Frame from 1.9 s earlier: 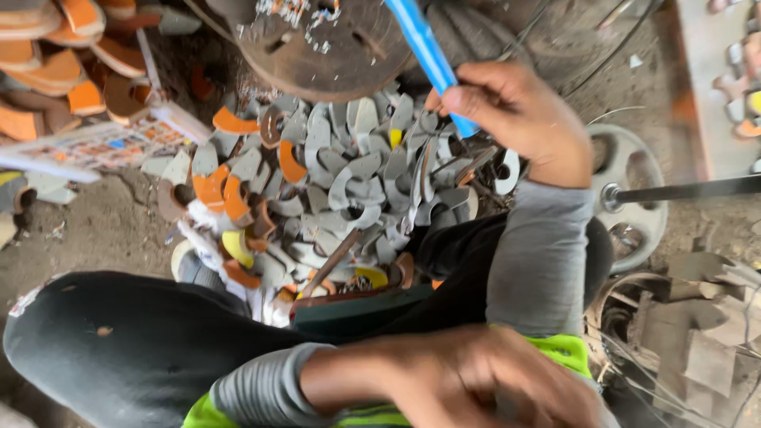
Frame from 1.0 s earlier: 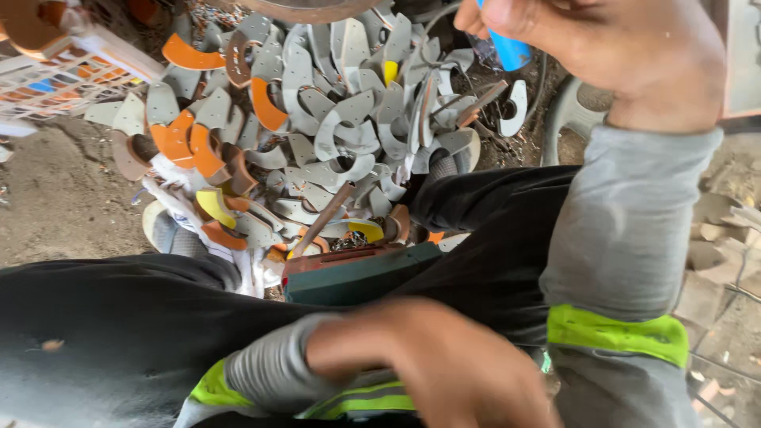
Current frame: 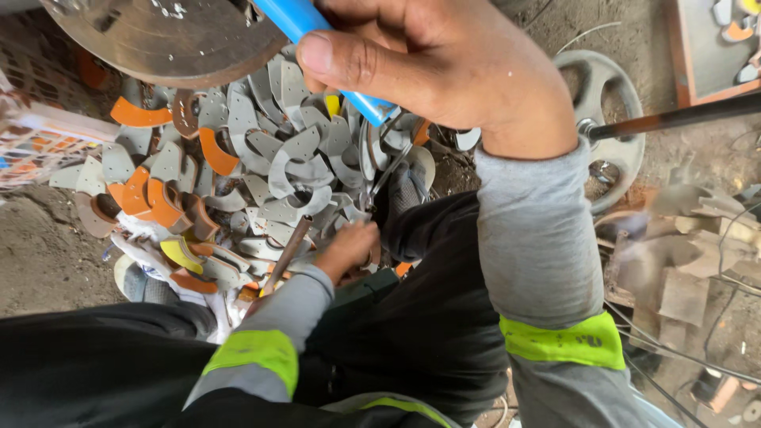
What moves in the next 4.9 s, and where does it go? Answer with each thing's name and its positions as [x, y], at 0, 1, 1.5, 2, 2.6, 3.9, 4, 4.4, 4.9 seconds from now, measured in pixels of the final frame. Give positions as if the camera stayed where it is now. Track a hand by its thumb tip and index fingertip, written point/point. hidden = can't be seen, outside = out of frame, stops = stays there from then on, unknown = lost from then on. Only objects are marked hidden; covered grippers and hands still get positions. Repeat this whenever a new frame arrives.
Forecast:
blue drill press lever: [307, 31] outside outside outside outside outside outside outside outside
curved grey piece with orange and brown end: hidden [183, 172] [61, 67] [57, 51] [59, 49] [52, 55] [62, 75] [54, 66] [61, 70]
left hand: [368, 242]/[374, 234] [134, 180]/[181, 177] [78, 106]/[38, 56] [79, 97]/[36, 47] [74, 101]/[40, 50] [70, 110]/[34, 66] [74, 116]/[39, 72] [70, 118]/[33, 71] [69, 120]/[37, 74]
right hand: [330, 64]/[318, 67] outside/[278, 19] [309, 13]/[303, 42] [312, 55]/[310, 64] [309, 43]/[325, 58] [311, 56]/[334, 73] [353, 37]/[361, 58] [331, 43]/[335, 54] [327, 31]/[357, 54]

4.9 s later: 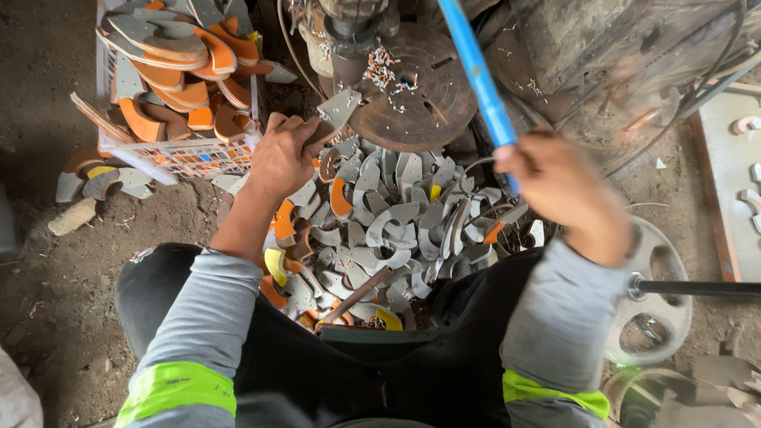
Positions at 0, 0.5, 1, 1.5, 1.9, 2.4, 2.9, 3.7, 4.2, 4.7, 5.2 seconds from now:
blue drill press lever: [478, 78] [459, 75] [451, 72] [494, 64] [497, 67] [497, 69] [445, 79] [488, 74] [465, 80] [472, 81] [460, 79]
curved grey piece with orange and brown end: [329, 121] [329, 120] [328, 120] [336, 117] [385, 190] [330, 111] [329, 111] [326, 114] [318, 115] stops
left hand: [315, 146]/[318, 119] [313, 146]/[316, 120] [312, 146]/[315, 119] [329, 143]/[327, 118] [360, 186]/[380, 181] [317, 114]/[328, 121] [316, 111]/[325, 120] [309, 114]/[321, 121] [303, 118]/[311, 123] stops
right hand: [499, 149]/[504, 165] [474, 149]/[482, 160] [455, 137]/[469, 152] [529, 135]/[521, 152] [534, 133]/[525, 147] [531, 138]/[522, 151] [452, 152]/[459, 159] [517, 156]/[507, 169] [488, 162]/[481, 167] [496, 160]/[488, 165] [471, 156]/[468, 162]

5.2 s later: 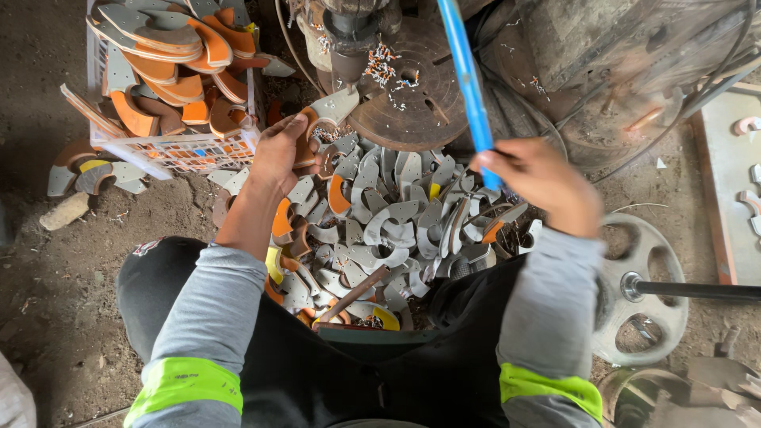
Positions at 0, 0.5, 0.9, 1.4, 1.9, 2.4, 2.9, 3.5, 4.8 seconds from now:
blue drill press lever: [467, 77] [507, 65] [498, 69] [496, 68] [497, 67] [496, 70] [504, 89] [514, 123] [499, 121]
curved grey piece with orange and brown end: [319, 112] [327, 158] [338, 178] [344, 182] [349, 182] [348, 186] [428, 232] hidden hidden
left hand: [301, 114]/[309, 122] [333, 158]/[327, 159] [330, 150]/[337, 177] [356, 184]/[351, 171] [368, 187]/[363, 182] [364, 190]/[357, 185] [437, 234]/[443, 222] [416, 299]/[410, 305] [472, 258]/[472, 249]
right hand: [476, 155]/[472, 162] [541, 153]/[533, 158] [534, 151]/[528, 158] [531, 150]/[523, 155] [531, 147]/[523, 151] [528, 147]/[522, 150] [525, 149]/[512, 152] [525, 156]/[508, 161] [513, 169]/[498, 167]

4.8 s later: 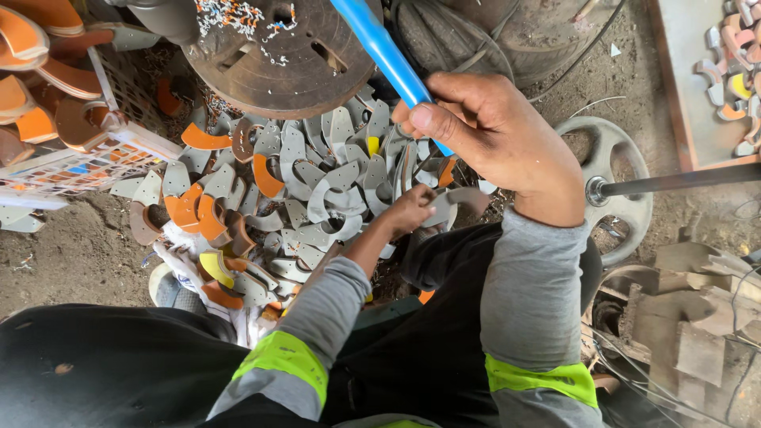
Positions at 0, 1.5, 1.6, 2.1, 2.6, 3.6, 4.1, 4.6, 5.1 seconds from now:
blue drill press lever: [383, 50] [394, 62] [392, 62] [375, 25] outside outside outside outside outside
curved grey piece with yellow end: [353, 288] [353, 288] [359, 266] [298, 216] [222, 137] [211, 69] stops
curved grey piece with brown end: [454, 200] [455, 184] [455, 184] [455, 184] [455, 184] [455, 184] [455, 184] hidden hidden
left hand: [432, 210]/[431, 199] [349, 272]/[348, 272] [347, 267]/[345, 266] [296, 215]/[287, 188] [218, 140]/[222, 130] [212, 97]/[199, 70] stops
right hand: [417, 117]/[404, 116] [416, 105]/[402, 104] [415, 104]/[402, 103] [409, 84]/[395, 85] [425, 90]/[409, 88] [394, 112]/[391, 106] [406, 104]/[426, 110] [367, 93]/[382, 93] [350, 87]/[364, 87]

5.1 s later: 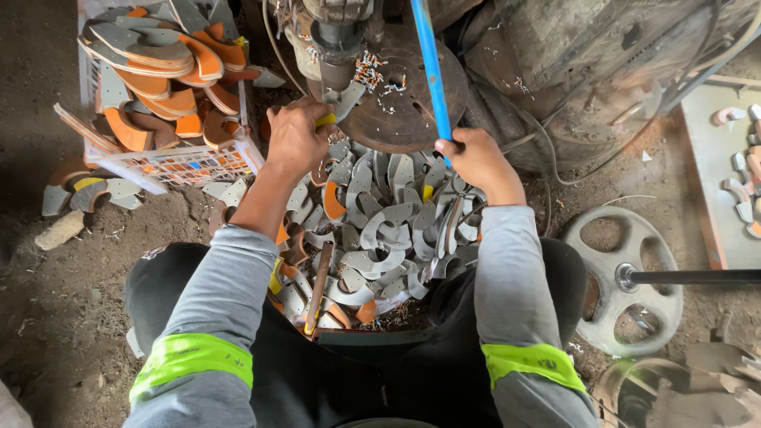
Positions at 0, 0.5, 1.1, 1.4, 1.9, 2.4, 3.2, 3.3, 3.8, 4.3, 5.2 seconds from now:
blue drill press lever: [433, 71] [440, 77] [463, 77] [457, 78] [458, 80] [437, 72] [466, 79] [467, 80] [461, 81] [450, 79] [436, 77]
curved grey piece with yellow end: [337, 113] [334, 113] [323, 123] [323, 124] [324, 127] [322, 122] [371, 186] [343, 144] [324, 111] [319, 113] [305, 123]
left hand: [329, 130]/[332, 113] [325, 131]/[328, 114] [318, 143]/[320, 126] [315, 142]/[319, 126] [315, 145]/[319, 127] [315, 142]/[318, 126] [349, 176]/[365, 176] [335, 138]/[347, 147] [315, 105]/[322, 112] [311, 108]/[317, 116] [300, 117]/[305, 127]
right hand: [437, 142]/[445, 144] [453, 156]/[463, 167] [488, 156]/[488, 157] [478, 160]/[478, 160] [479, 156]/[486, 162] [441, 147]/[449, 147] [499, 159]/[490, 162] [499, 159]/[489, 161] [489, 163]/[482, 163] [463, 159]/[462, 162] [452, 156]/[458, 161]

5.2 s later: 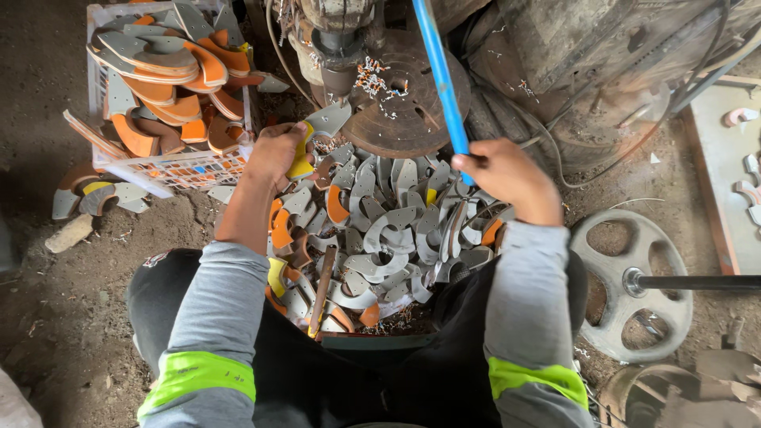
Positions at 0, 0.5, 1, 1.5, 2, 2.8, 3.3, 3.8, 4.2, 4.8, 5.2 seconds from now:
blue drill press lever: [442, 83] [439, 85] [448, 88] [455, 101] [449, 100] [440, 78] [466, 82] [473, 82] [458, 81] [456, 86] [439, 80]
curved grey piece with yellow end: [312, 128] [309, 130] [457, 239] [597, 402] hidden hidden hidden hidden hidden hidden hidden
curved grey piece with orange end: hidden hidden hidden hidden hidden [388, 205] [335, 129] [342, 113] stops
left hand: [306, 123]/[312, 132] [303, 123]/[309, 130] [453, 233]/[463, 235] [431, 268]/[424, 278] [377, 300]/[373, 300] [374, 231]/[376, 201] [333, 145]/[327, 136] [337, 134]/[333, 113] stops
right hand: [458, 162]/[465, 167] [449, 156]/[457, 160] [461, 160]/[465, 159] [469, 156]/[466, 156] [460, 158]/[464, 163] [463, 159]/[471, 160] [486, 155]/[479, 158] [500, 150]/[488, 158] [478, 158]/[471, 159] [474, 158]/[482, 165] [445, 148]/[453, 155]

